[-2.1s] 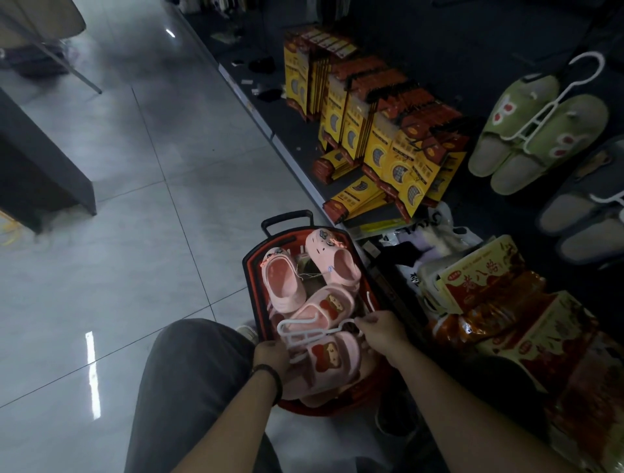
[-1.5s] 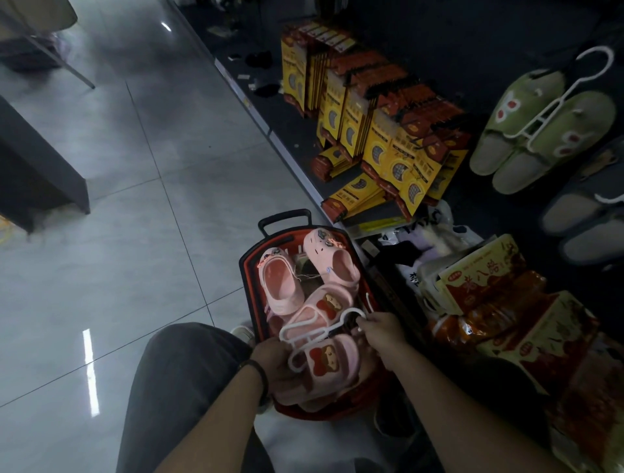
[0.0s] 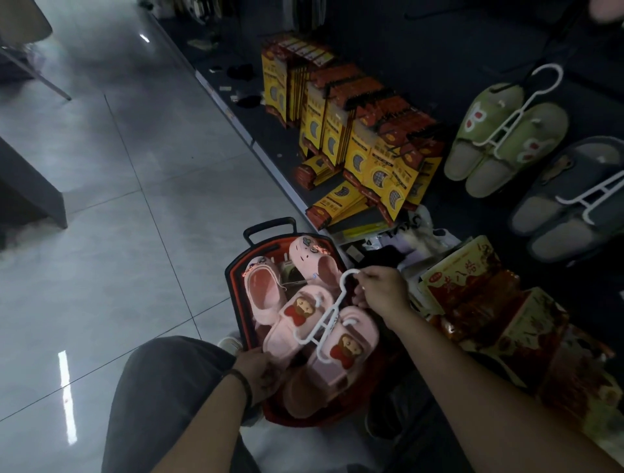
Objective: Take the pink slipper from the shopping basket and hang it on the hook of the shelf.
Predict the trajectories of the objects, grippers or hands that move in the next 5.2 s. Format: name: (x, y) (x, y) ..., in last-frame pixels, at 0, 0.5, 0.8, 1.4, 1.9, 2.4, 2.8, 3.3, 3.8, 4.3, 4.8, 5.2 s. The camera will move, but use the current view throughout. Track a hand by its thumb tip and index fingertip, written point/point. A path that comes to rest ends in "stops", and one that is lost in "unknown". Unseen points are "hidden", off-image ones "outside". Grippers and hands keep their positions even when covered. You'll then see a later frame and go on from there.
pink cartoon slippers on white hanger: (322, 339) (334, 302) (337, 273) (359, 240) (461, 176) outside hidden hidden hidden hidden hidden hidden
left hand: (278, 364)/(283, 355) (260, 307)/(260, 304) (357, 309)/(356, 321) (370, 291)/(375, 300) (420, 107)/(410, 98) outside unknown
right hand: (362, 275)/(355, 283) (363, 230)/(354, 242) (378, 193)/(366, 202) (422, 151)/(405, 160) (543, 6)/(518, 25) unknown

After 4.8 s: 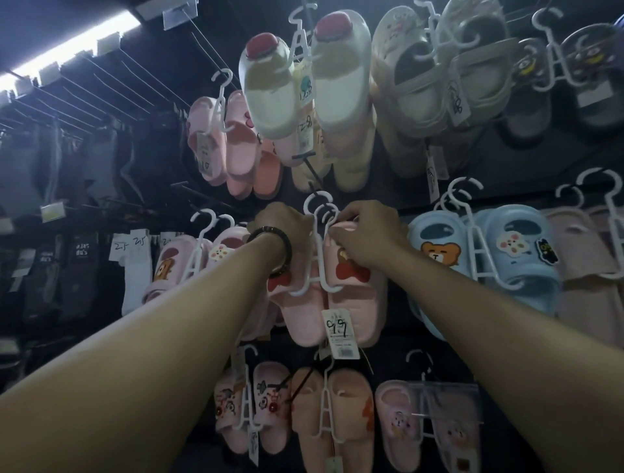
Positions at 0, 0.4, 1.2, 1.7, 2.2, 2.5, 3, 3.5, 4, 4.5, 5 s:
pink cartoon slippers on white hanger: (327, 288) (322, 294) (236, 386) hidden hidden hidden hidden hidden hidden hidden hidden
left hand: (314, 214)/(307, 232) (290, 220)/(287, 240) outside unknown
right hand: (327, 229)/(334, 225) (313, 211)/(313, 217) outside outside outside outside outside unknown

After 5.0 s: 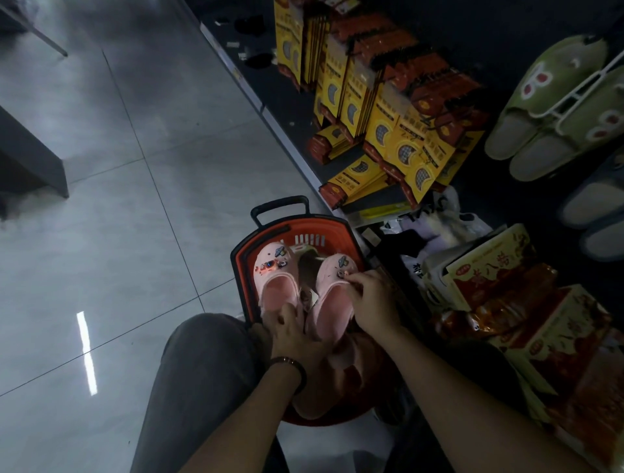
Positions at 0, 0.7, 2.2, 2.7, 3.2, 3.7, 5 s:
pair of pink clogs with charms: (305, 290) (303, 291) hidden (303, 280) (304, 281) (302, 289) (306, 267)
white plastic shoe hanger: hidden hidden (300, 306) (304, 281) (307, 278) (308, 278) (306, 257)
left hand: (336, 337)/(303, 311) (317, 316)/(295, 306) unknown
right hand: (347, 289)/(345, 280) (342, 285)/(346, 278) (318, 326)/(310, 332) (318, 295)/(316, 299) (314, 310)/(313, 311) (325, 247)/(328, 254) (319, 206)/(319, 210)

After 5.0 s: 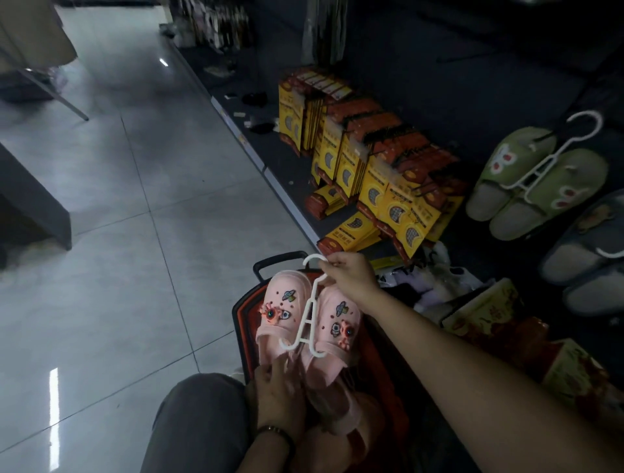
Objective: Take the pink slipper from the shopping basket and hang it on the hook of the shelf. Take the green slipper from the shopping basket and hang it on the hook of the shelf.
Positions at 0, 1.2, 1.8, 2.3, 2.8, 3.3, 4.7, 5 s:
pair of pink clogs with charms: (309, 325) outside outside outside outside outside hidden hidden
white plastic shoe hanger: (309, 314) outside outside outside outside outside hidden hidden
left hand: (296, 371)/(290, 345) outside outside outside outside (608, 117)/(591, 132) (312, 349)/(307, 361) (315, 341)/(302, 348)
right hand: (321, 265)/(321, 269) outside unknown

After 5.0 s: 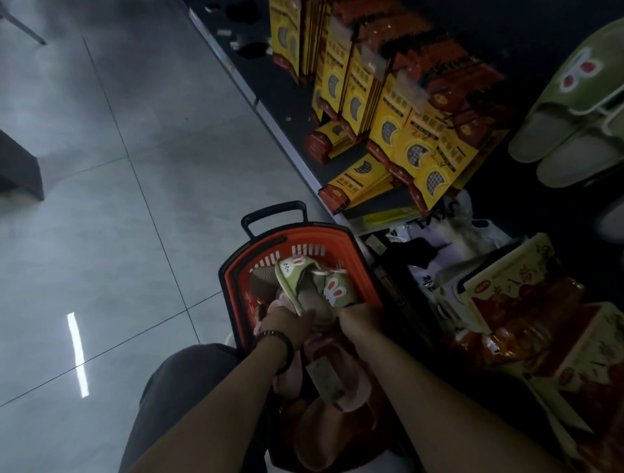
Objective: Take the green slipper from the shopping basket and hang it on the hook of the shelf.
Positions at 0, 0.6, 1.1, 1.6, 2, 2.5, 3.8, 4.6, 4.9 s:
pair of green bunny slippers: (314, 290) (314, 286) (298, 318) (302, 328) (302, 326) (302, 318) (295, 311) (303, 307) (307, 306)
white plastic shoe hanger: hidden hidden hidden (317, 307) (315, 305) (302, 297) (294, 301) (294, 300) (302, 298)
left hand: (315, 309)/(300, 315) (308, 294)/(301, 311) (291, 367)/(293, 363) (275, 403)/(268, 385) (292, 381)/(271, 306) (322, 338)/(288, 282) (300, 343)/(271, 284) (291, 352)/(271, 284) (296, 347)/(278, 284)
right hand: (329, 305)/(344, 315) (332, 311)/(332, 317) (303, 342)/(307, 334) (331, 331)/(331, 325) (328, 331)/(331, 328) (316, 305)/(321, 303) (330, 287)/(330, 302) (373, 271)/(382, 268) (362, 244)/(376, 248)

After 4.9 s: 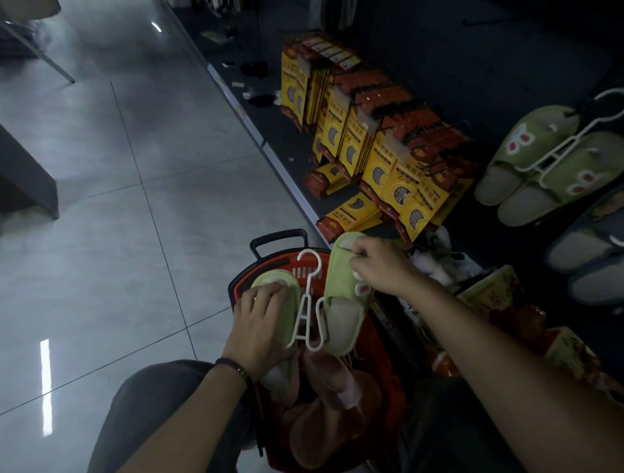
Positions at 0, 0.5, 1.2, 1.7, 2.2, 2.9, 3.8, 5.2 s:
pair of green bunny slippers: (312, 310) (316, 303) (310, 307) (333, 305) (390, 283) (430, 273) (504, 275) (534, 174)
white plastic shoe hanger: (307, 304) (314, 299) (311, 291) (344, 291) (409, 259) (442, 233) (526, 247) (547, 151)
left hand: (301, 345)/(287, 292) (306, 337)/(294, 289) (310, 328)/(287, 280) (337, 334)/(319, 279) (387, 314)/(372, 240) (406, 297)/(390, 217) (486, 311)/(475, 214) (524, 208)/(517, 194)
right hand: (357, 261)/(368, 264) (358, 248)/(370, 252) (338, 297)/(338, 298) (369, 273)/(381, 270) (439, 273)/(469, 257) (474, 287)/(554, 259) outside outside/(599, 125)

